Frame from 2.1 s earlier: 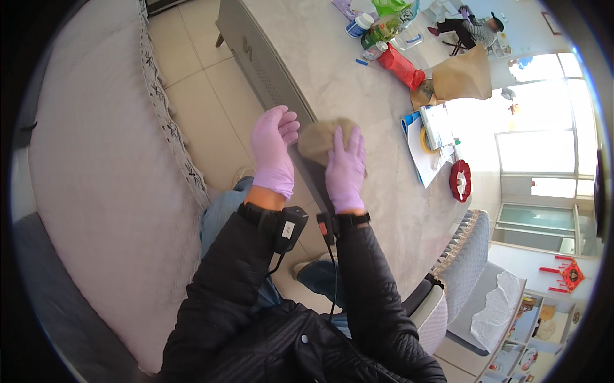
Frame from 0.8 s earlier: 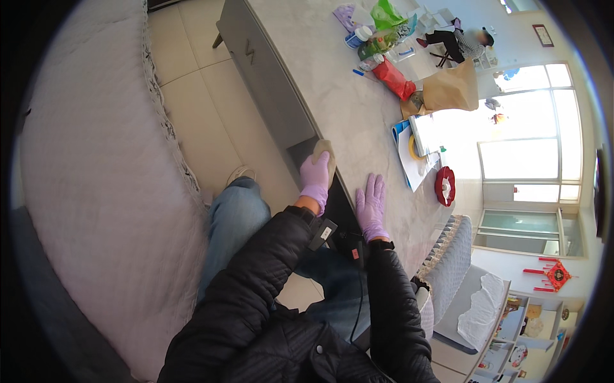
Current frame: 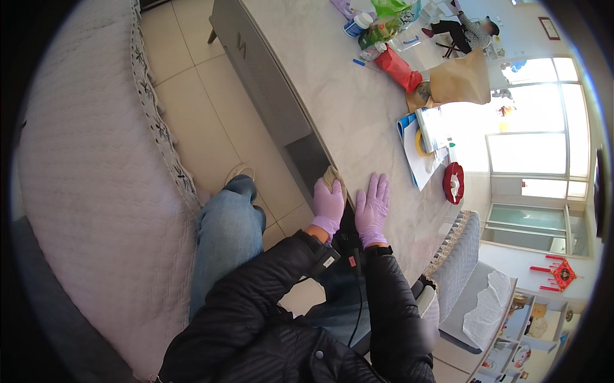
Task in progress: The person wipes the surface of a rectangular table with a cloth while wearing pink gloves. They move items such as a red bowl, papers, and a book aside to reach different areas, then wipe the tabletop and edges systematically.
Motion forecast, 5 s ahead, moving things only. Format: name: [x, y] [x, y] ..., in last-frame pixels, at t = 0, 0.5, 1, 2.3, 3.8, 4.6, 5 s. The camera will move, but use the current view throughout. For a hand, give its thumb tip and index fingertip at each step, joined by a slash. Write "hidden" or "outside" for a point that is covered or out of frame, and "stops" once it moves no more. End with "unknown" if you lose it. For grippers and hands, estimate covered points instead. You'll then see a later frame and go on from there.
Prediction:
beige cleaning cloth: [333, 179] [335, 183] [341, 194] [334, 191] [286, 163] [296, 188] [303, 197]
left hand: [336, 173]/[329, 173] [338, 177]/[330, 176] [343, 190]/[335, 185] [342, 198]/[333, 186] [291, 162]/[286, 163] [300, 179]/[292, 180] [310, 196]/[305, 194]

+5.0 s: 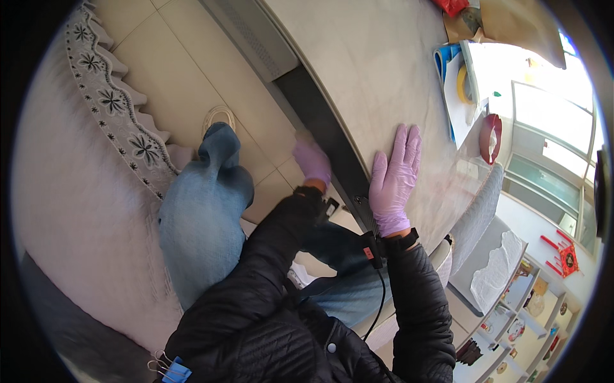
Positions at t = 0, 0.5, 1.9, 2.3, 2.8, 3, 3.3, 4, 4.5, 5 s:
beige cleaning cloth: [305, 142] [358, 225] [304, 80] [302, 110] [261, 2] [259, 32] [273, 23] [244, 49] [255, 41] [264, 2]
left hand: [314, 140]/[307, 137] [364, 203]/[364, 201] [316, 85]/[309, 71] [301, 99]/[303, 99] [265, 3]/outside [261, 32]/[268, 33] [269, 20]/[267, 18] [230, 41]/[243, 46] [259, 32]/[262, 41] outside

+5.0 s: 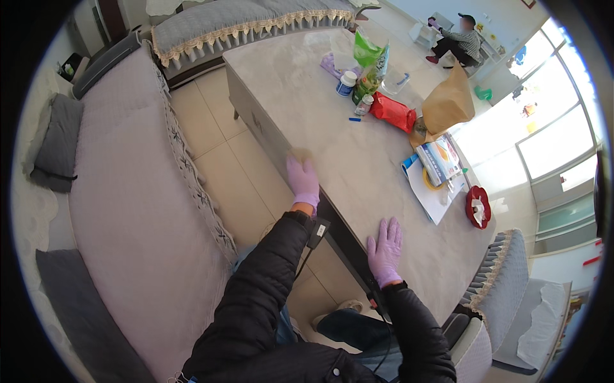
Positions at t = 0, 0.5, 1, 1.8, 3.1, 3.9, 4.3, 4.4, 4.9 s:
beige cleaning cloth: [300, 157] [270, 119] [278, 114] [278, 103] [243, 97] [242, 124] [237, 106] [232, 100] [251, 136]
left hand: [305, 152]/[294, 146] [282, 125]/[270, 113] [284, 124]/[279, 106] [287, 112]/[280, 95] [247, 91]/[239, 93] [238, 119]/[247, 123] [234, 102]/[238, 106] [227, 94]/[234, 100] [242, 119]/[250, 126]
right hand: [369, 238]/[385, 218] [370, 261]/[370, 238] [366, 256]/[368, 238] [361, 234]/[382, 219] [310, 166]/[322, 142] stops

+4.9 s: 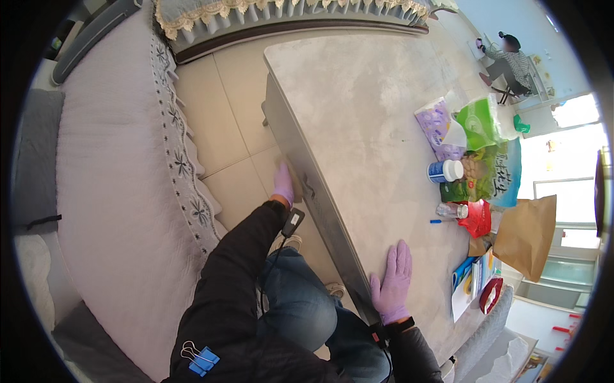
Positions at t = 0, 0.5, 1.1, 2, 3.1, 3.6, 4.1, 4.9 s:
beige cleaning cloth: [289, 172] [312, 182] [296, 191] [318, 221] [332, 265] [346, 284] [345, 284] [323, 225]
left hand: [279, 149]/[286, 153] [310, 175]/[313, 177] [292, 182]/[295, 184] [318, 213]/[317, 213] [337, 263]/[338, 256] [350, 275]/[358, 274] [347, 278]/[353, 274] [334, 236]/[325, 218]

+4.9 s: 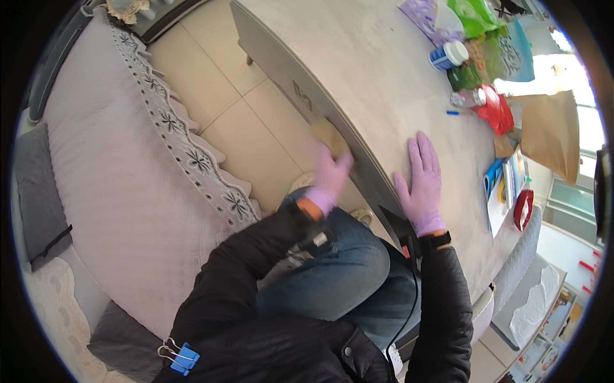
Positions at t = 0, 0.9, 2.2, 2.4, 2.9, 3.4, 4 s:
beige cleaning cloth: [330, 139] [294, 71] outside [318, 10] [416, 124] [405, 131] [460, 294]
left hand: [344, 148]/[331, 133] [304, 81]/[283, 64] [275, 10]/outside [323, 26]/[320, 5] [422, 121]/[411, 100] [392, 136]/[370, 99] [384, 174]/[380, 110]
right hand: [396, 174]/[413, 138] [397, 177]/[414, 139] [390, 174]/[410, 138] [389, 173]/[409, 138] [416, 159]/[446, 135] [413, 150]/[420, 134] [458, 296]/[466, 295]

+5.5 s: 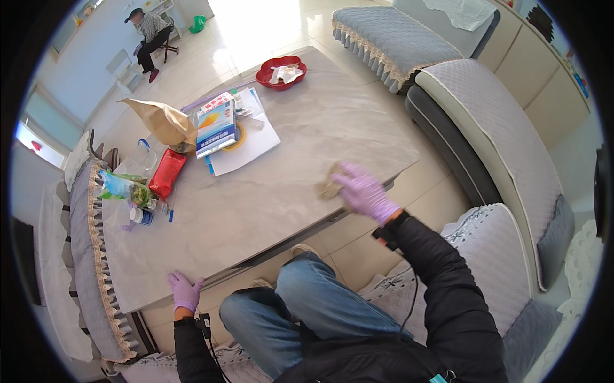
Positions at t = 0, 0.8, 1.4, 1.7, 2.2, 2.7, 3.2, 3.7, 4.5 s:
beige cleaning cloth: [332, 183] [348, 98] [402, 147] [311, 200] [348, 188] [381, 167] [233, 243] [248, 238] [386, 190]
right hand: [342, 190]/[337, 175] [343, 104]/[346, 91] [396, 154]/[400, 139] [316, 216]/[309, 197] [358, 198]/[345, 180] [387, 180]/[371, 157] [245, 253]/[224, 247] [264, 244]/[240, 240] [396, 172]/[388, 179]

